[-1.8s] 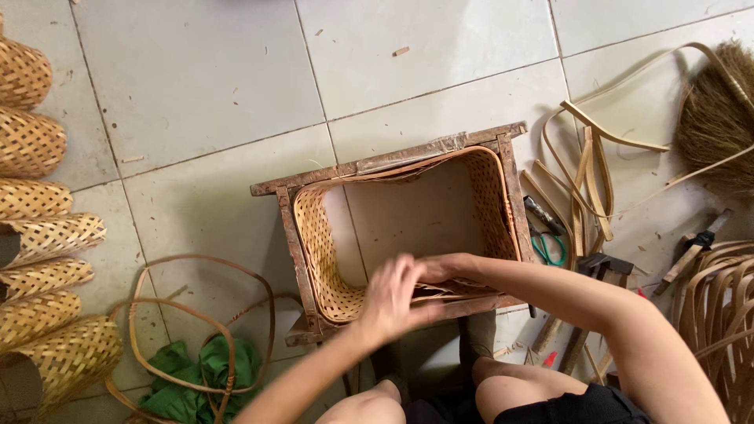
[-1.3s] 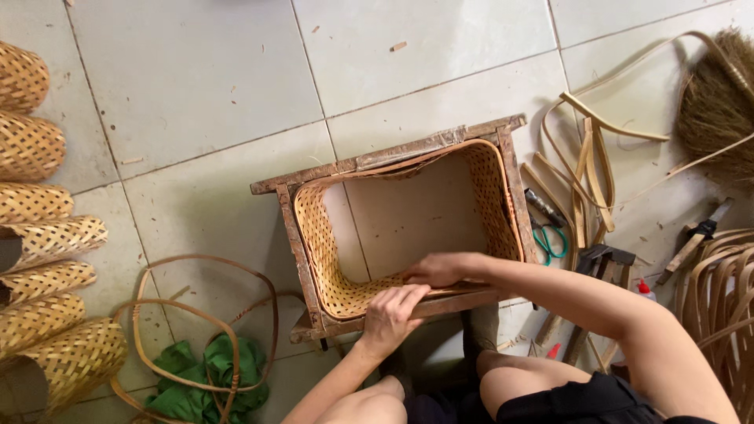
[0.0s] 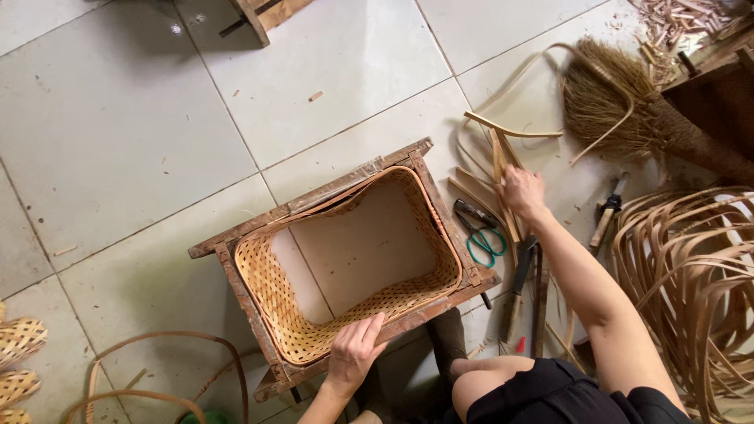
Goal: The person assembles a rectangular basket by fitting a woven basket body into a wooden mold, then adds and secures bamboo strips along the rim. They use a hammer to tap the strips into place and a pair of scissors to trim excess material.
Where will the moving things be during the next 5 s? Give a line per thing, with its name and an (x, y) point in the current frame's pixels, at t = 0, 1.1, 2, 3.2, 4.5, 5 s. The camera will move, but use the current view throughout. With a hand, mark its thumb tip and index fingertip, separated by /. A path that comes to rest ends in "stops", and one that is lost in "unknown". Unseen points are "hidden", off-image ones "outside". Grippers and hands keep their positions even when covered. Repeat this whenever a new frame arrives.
long bent bamboo strip: (533, 59) (266, 215) (341, 202) (347, 220) (343, 309) (341, 305)
left hand: (385, 345)/(380, 311) (396, 287)/(405, 284) (388, 291)/(391, 280) (329, 225)/(332, 227) (322, 313)/(314, 306) (321, 299)/(314, 304)
right hand: (495, 175)/(503, 165) (383, 176)/(379, 170) (402, 178)/(409, 175) (412, 242)/(398, 218) (375, 288)/(376, 291) (366, 278)/(361, 272)

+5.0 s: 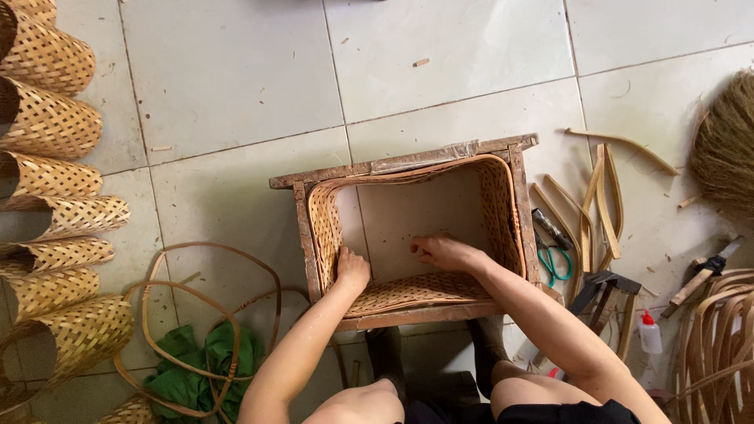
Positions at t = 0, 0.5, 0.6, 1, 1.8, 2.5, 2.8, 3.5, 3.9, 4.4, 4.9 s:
long bent bamboo strip: (383, 278) hidden hidden hidden hidden (343, 250) (341, 256) hidden hidden hidden hidden
curved bamboo rim strip: hidden hidden hidden hidden hidden hidden outside (589, 109) (510, 120) (509, 104) (498, 114)
left hand: (364, 266)/(356, 268) (386, 289)/(404, 285) (400, 287)/(408, 280) (408, 309)/(409, 299) (406, 323)/(409, 298) (404, 318)/(411, 290) (405, 318)/(410, 289) (406, 308)/(394, 280) (360, 294)/(361, 284) (360, 303)/(354, 293) (369, 317)/(356, 296)
right hand: (415, 261)/(411, 253) (432, 284)/(416, 288) (427, 285)/(417, 281) (432, 307)/(421, 295) (439, 316)/(432, 294) (690, 391)/(712, 394) (709, 405)/(736, 412) (536, 310)/(527, 296) (425, 303)/(401, 284) (416, 291)/(397, 282) (410, 290)/(397, 286)

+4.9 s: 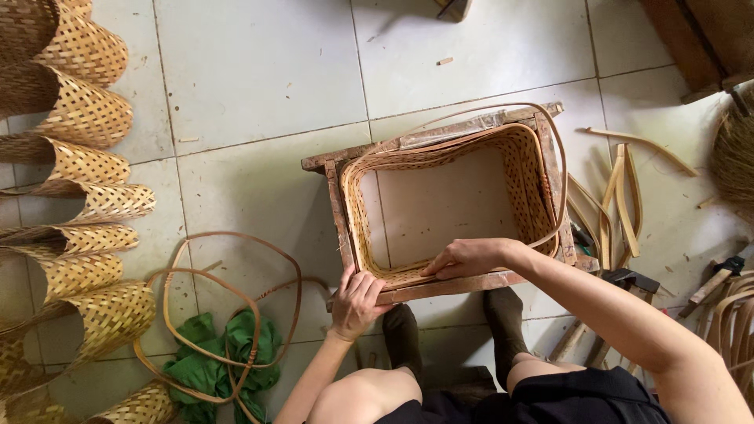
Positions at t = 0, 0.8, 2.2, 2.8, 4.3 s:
curved bamboo rim strip: (530, 105) (495, 81) (506, 124) (510, 139) (485, 157)
left hand: (395, 304)/(383, 282) (397, 308)/(381, 289) (396, 309)/(380, 291) (405, 323)/(386, 308) (354, 221)/(345, 222)
right hand: (438, 277)/(424, 274) (536, 127)/(534, 134) (551, 283)/(533, 259) (544, 302)/(535, 275) (455, 177)/(443, 168)

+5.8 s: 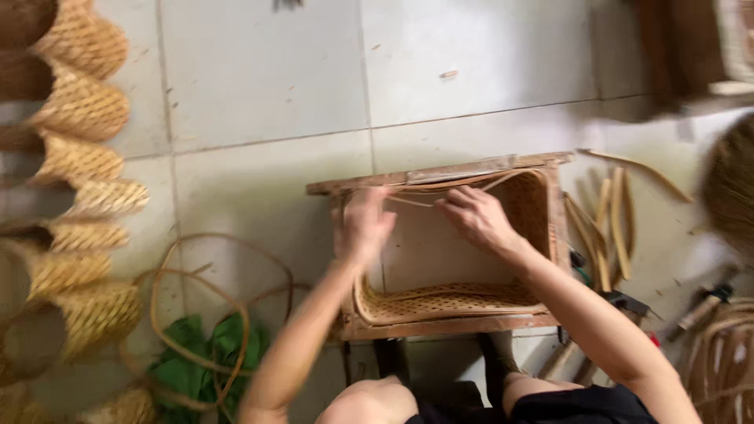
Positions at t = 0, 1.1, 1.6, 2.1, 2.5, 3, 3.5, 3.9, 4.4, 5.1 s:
curved bamboo rim strip: (471, 194) (477, 195) (478, 197) (476, 198) (475, 196) (477, 190) (485, 198) (485, 196) (488, 190) (475, 191)
left hand: (387, 211)/(386, 192) (450, 218)/(450, 212) (446, 225)/(446, 222) (444, 221)/(441, 218) (443, 223)/(438, 219) (444, 214)/(442, 193) (469, 213)/(445, 169) (469, 209)/(444, 171) (469, 202)/(444, 172) (425, 252)/(432, 221)
right hand: (449, 215)/(441, 203) (551, 234)/(551, 228) (544, 223)/(545, 228) (546, 209)/(534, 170) (536, 209)/(529, 170) (536, 193)/(557, 178) (428, 332)/(432, 320) (425, 324)/(433, 314) (421, 311)/(431, 300) (435, 314)/(429, 301)

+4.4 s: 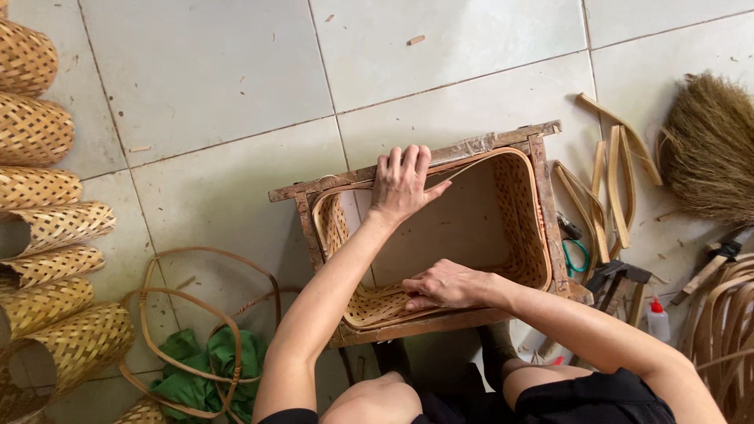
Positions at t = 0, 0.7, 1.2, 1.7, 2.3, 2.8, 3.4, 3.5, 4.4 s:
rectangular wooden mold: (431, 238) (431, 238) (431, 238) (431, 238) (431, 238) (431, 238) (429, 244) (430, 244) (424, 215)
woven basket body: (431, 239) (431, 239) (431, 239) (431, 239) (431, 239) (431, 239) (429, 246) (430, 245) (425, 215)
curved bamboo rim strip: (469, 166) (454, 170) (445, 171) (449, 166) (434, 172) (431, 170) (446, 176) (445, 175) (434, 151)
left hand: (449, 182)/(419, 152) (407, 243)/(410, 210) (342, 305)/(345, 295) (323, 238)/(309, 230) (324, 211)/(313, 219) (324, 208)/(310, 216) (432, 342)/(436, 293) (429, 334)/(436, 285) (442, 304)/(428, 260)
right hand: (408, 306)/(419, 291) (423, 306)/(417, 293) (428, 300)/(411, 292) (382, 249)/(376, 241) (418, 185)/(413, 174) (420, 183)/(414, 173) (572, 291)/(574, 269) (559, 301)/(565, 277) (298, 208)/(319, 212)

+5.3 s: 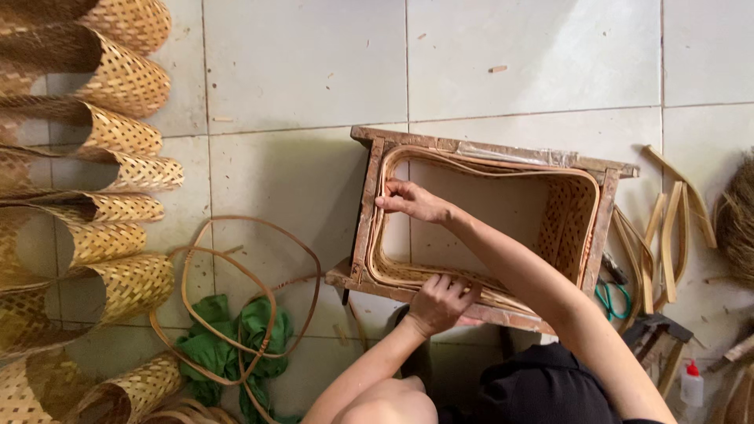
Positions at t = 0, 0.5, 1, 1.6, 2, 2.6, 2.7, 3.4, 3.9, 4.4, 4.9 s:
rectangular wooden mold: (483, 231) (446, 197) (427, 154) (419, 161) (386, 187) (402, 217) (406, 225) (446, 236) stops
woven basket body: (483, 231) (446, 197) (426, 154) (419, 161) (391, 189) (404, 218) (408, 225) (445, 235) (449, 242) stops
curved bamboo rim strip: (501, 174) (493, 149) (491, 124) (487, 133) (448, 191) (465, 213) (469, 226) (505, 239) stops
wooden-handled knife: (631, 337) (631, 337) (631, 337) (631, 337) (631, 337) (651, 378) (641, 372) (621, 306) (489, 103) (478, 84) (485, 75)
left hand: (479, 323)/(474, 282) (416, 284)/(435, 249) (488, 275)/(482, 225) (466, 273)/(471, 235) (388, 312)/(407, 279) (442, 328)/(462, 301) (442, 341)/(465, 316) (402, 168)/(390, 143) (394, 152)/(390, 136) stops
right hand: (372, 200)/(382, 207) (567, 223)/(558, 215) (593, 312)/(607, 304) (605, 331)/(615, 321) (738, 355)/outside (611, 345)/(657, 348) (605, 343)/(646, 346) (589, 275)/(584, 261) (433, 123)/(434, 107) (429, 113)/(437, 112) (416, 120)/(438, 113)

